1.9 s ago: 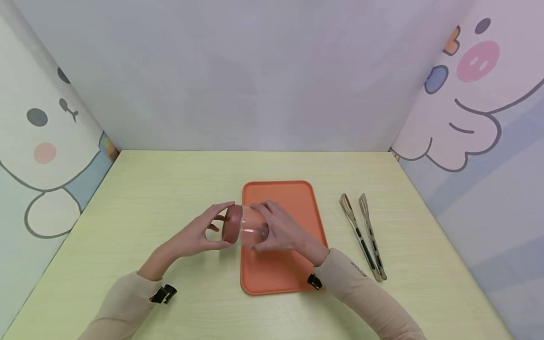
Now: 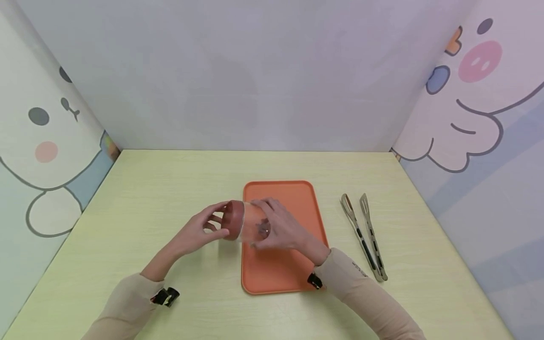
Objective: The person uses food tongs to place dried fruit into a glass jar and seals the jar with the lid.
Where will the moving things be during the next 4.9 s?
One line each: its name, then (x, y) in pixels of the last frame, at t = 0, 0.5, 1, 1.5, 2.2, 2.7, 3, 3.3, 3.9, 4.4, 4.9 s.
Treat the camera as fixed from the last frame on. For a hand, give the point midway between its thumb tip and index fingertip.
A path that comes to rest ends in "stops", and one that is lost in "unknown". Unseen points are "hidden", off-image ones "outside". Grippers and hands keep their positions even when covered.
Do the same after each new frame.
clear glass jar: (253, 224) (254, 221) (251, 221) (248, 222) (240, 226) (232, 232) (226, 233) (222, 231) (219, 231) (219, 230) hidden
reddish-brown jar lid: (233, 220) (235, 214) (235, 210) (236, 208) (231, 208) (224, 212) (220, 212) (216, 211) (213, 211) (215, 210) hidden
left hand: (226, 219) (222, 223) (223, 220) (221, 215) (213, 213) (206, 214) (203, 214) (199, 212) stops
right hand: (249, 226) (251, 221) (250, 220) (248, 215) (243, 212) (236, 215) (231, 215) (226, 214) stops

